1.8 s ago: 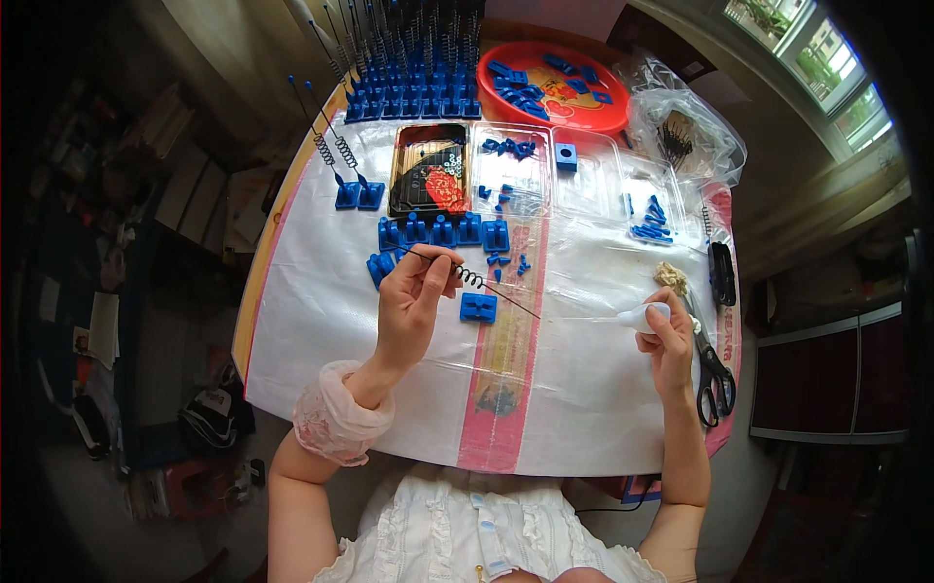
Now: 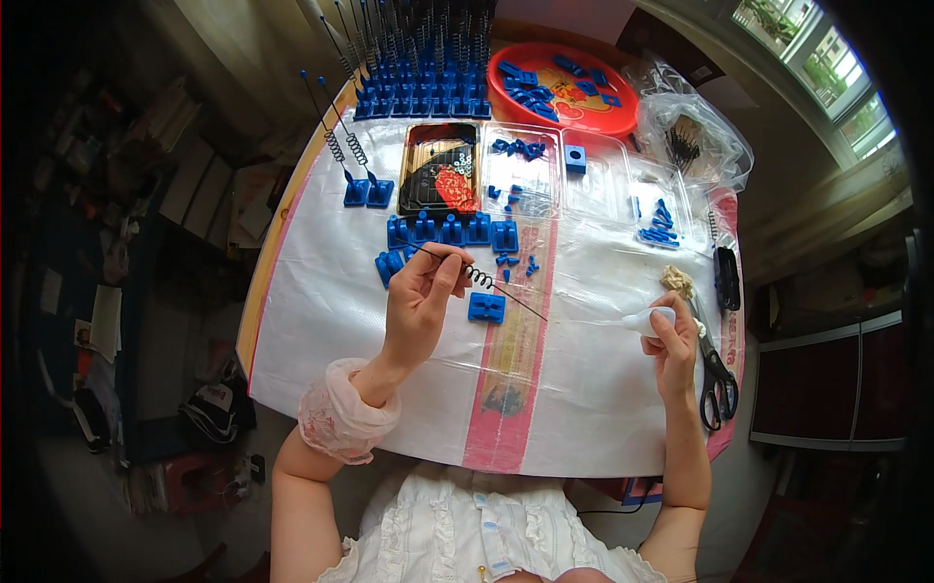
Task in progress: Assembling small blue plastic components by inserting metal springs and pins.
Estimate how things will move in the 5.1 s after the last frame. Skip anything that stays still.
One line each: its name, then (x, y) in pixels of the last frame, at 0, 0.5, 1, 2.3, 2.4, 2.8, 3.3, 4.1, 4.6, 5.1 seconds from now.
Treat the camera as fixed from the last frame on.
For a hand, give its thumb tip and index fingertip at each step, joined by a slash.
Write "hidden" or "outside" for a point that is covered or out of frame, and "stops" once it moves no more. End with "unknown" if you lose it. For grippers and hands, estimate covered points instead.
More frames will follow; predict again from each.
thin metal rod with black coil spring: (479, 277) (478, 277) hidden (490, 289) (513, 288) (570, 261) (554, 256) (572, 248) (582, 252) (587, 243)
small white glue bottle: (648, 321) (648, 321) (647, 321) (672, 300) (677, 302) (666, 297) (623, 279) (623, 277) (554, 285) (554, 285)
right hand: (655, 311)/(654, 315) (654, 312)/(654, 315) (654, 312)/(654, 313) (664, 301)/(659, 284) (665, 304)/(657, 283) (646, 296)/(651, 280) (606, 284)/(622, 270) (605, 286)/(625, 262) (627, 294)/(629, 288) (575, 279)/(577, 264)

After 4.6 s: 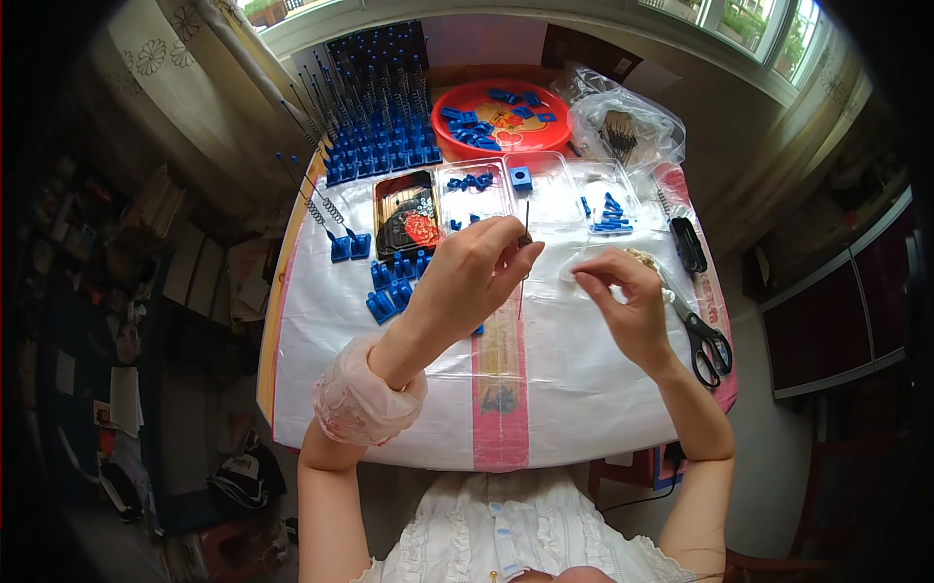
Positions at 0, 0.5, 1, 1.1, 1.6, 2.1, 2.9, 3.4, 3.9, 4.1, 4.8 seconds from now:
thin metal rod with black coil spring: (525, 251) (529, 242) (532, 249) (532, 247) (493, 243) (475, 255) stops
left hand: (537, 251)/(519, 251) (539, 248)/(523, 245) (534, 253)/(526, 240) (518, 258)/(508, 243) (452, 338)/(432, 342) (459, 348)/(438, 348) stops
right hand: (579, 278)/(579, 272) (527, 275)/(527, 262) (526, 268)/(530, 264) (523, 268)/(526, 264) (481, 267)/(489, 264) (461, 274)/(473, 271) stops

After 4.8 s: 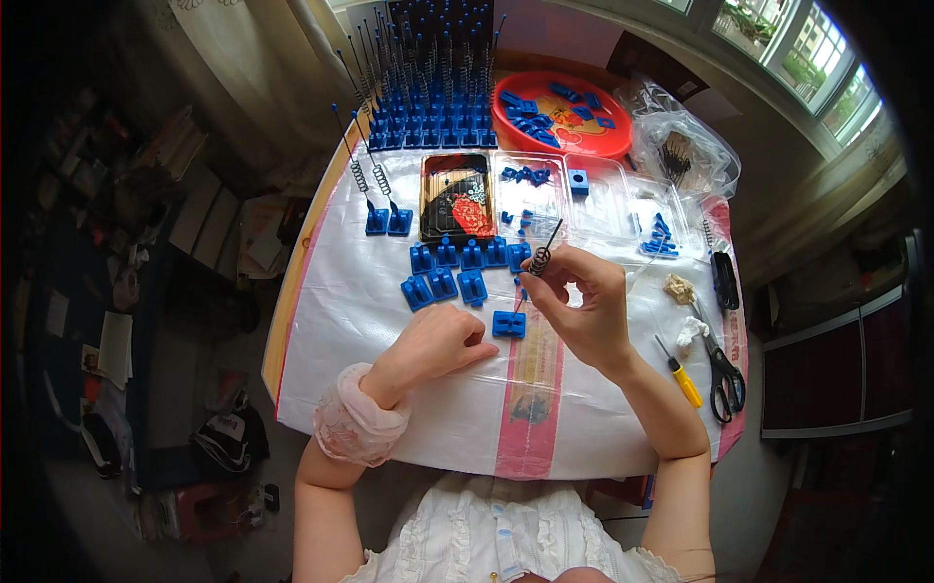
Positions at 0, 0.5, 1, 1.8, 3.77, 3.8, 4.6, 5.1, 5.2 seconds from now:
thin metal rod with black coil spring: (539, 262) (595, 239) (667, 252) (683, 249) (655, 265) (655, 265) (653, 267) (648, 272) (645, 272)
left hand: (492, 351)/(471, 346) (485, 363)/(464, 356) (526, 278)/(527, 272) (538, 284)/(542, 281) (565, 331)/(577, 332) stops
right hand: (523, 279)/(532, 277) (572, 257)/(576, 257) (644, 267)/(643, 260) (661, 261)/(661, 255) (634, 279)/(633, 266) (634, 279)/(634, 266) (631, 283)/(631, 272) (626, 286)/(624, 275) (623, 286)/(623, 276)

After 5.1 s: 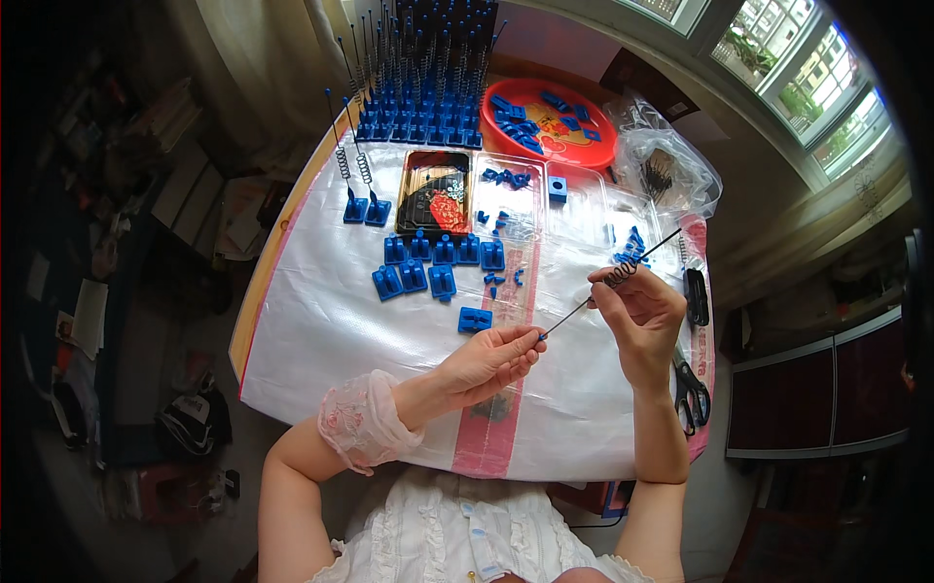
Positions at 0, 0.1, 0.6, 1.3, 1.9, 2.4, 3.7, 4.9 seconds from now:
thin metal rod with black coil spring: (616, 277) (613, 277) (599, 285) (585, 283) (534, 299) (536, 292) (530, 290) (525, 290)
tiny blue end cap: (541, 337) (540, 336) (540, 340) (535, 343) (522, 332) stops
left hand: (530, 333)/(543, 333) (530, 333)/(542, 333) (529, 336)/(540, 339) (526, 337)/(538, 342) (517, 318)/(516, 293) (501, 299)/(508, 269) (539, 239)/(560, 227) (539, 273)/(578, 228)
right hand: (593, 289)/(592, 278) (589, 289)/(590, 279) (577, 297)/(578, 287) (566, 295)/(572, 300) (528, 309)/(534, 304) (528, 305)/(533, 303) (523, 303)/(529, 301) (520, 304)/(524, 300)

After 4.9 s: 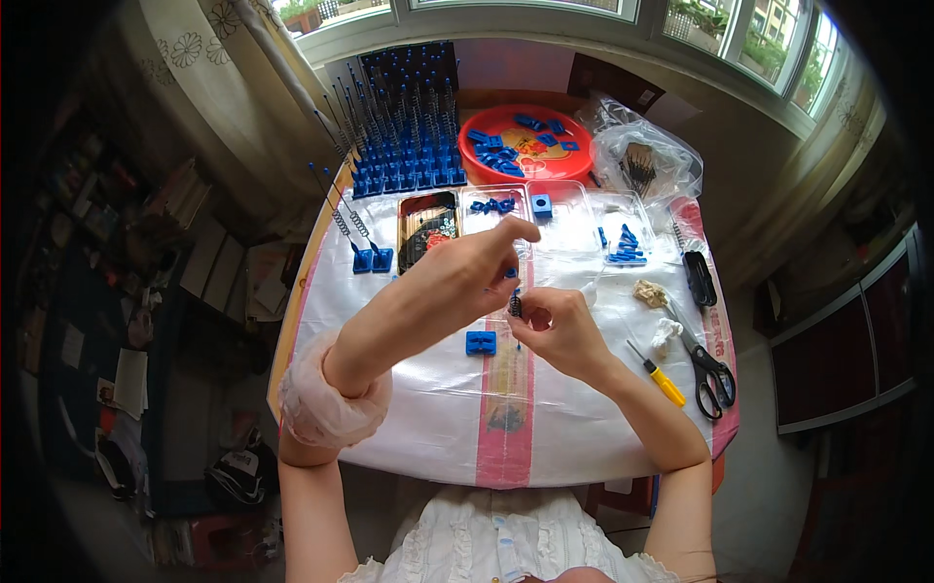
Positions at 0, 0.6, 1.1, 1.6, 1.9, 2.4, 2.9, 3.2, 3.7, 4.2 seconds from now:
blue plastic cone sleeve: (512, 273) (516, 287) (513, 293) (516, 295) stops
left hand: (511, 287)/(532, 240) (518, 302)/(522, 254) (504, 328)/(488, 289) (474, 337)/(448, 312) (487, 351)/(473, 332) (488, 349)/(478, 332) (490, 347)/(481, 328) (492, 347)/(483, 329) stops

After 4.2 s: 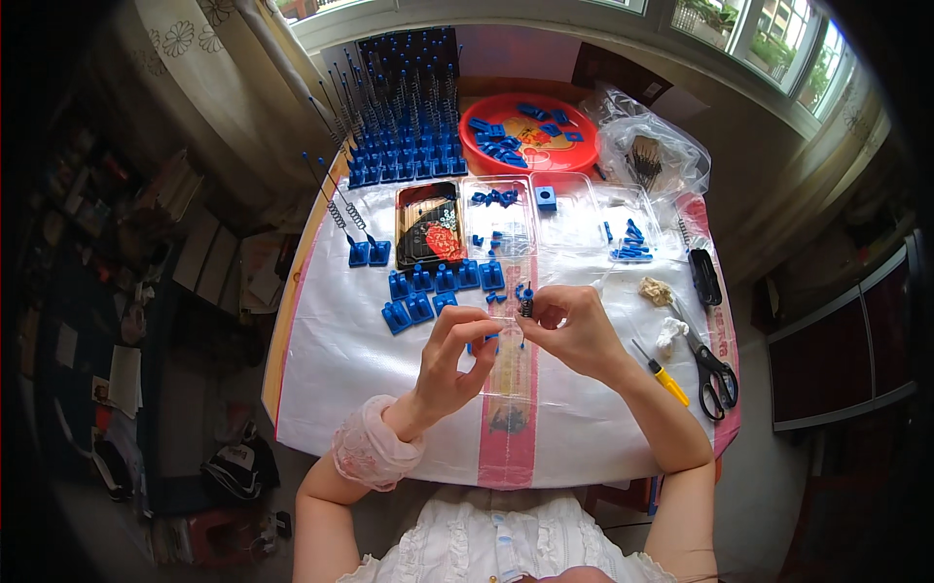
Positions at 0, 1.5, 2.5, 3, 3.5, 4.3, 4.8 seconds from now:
thin metal rod with black coil spring: (527, 308) (522, 313) (520, 315) (521, 316) (588, 305) (619, 340) (615, 338)
tiny blue end cap: (521, 347) (521, 346) hidden hidden (533, 350) (539, 377) (536, 379)
blue plastic cone sleeve: (528, 294) (522, 302) (520, 304) (521, 303) (622, 280) (658, 318) (652, 315)
left hand: (495, 340)/(495, 327) (480, 329)/(470, 305) (482, 331)/(479, 309) (483, 333)/(482, 312) (497, 331)/(494, 306) (537, 385)/(535, 378) (535, 386)/(533, 383)
right hand: (520, 321)/(527, 318) (517, 327)/(526, 322) (515, 328)/(523, 325) (514, 330)/(525, 323) (581, 308)/(578, 307) (614, 337)/(607, 337) (614, 332)/(605, 332)

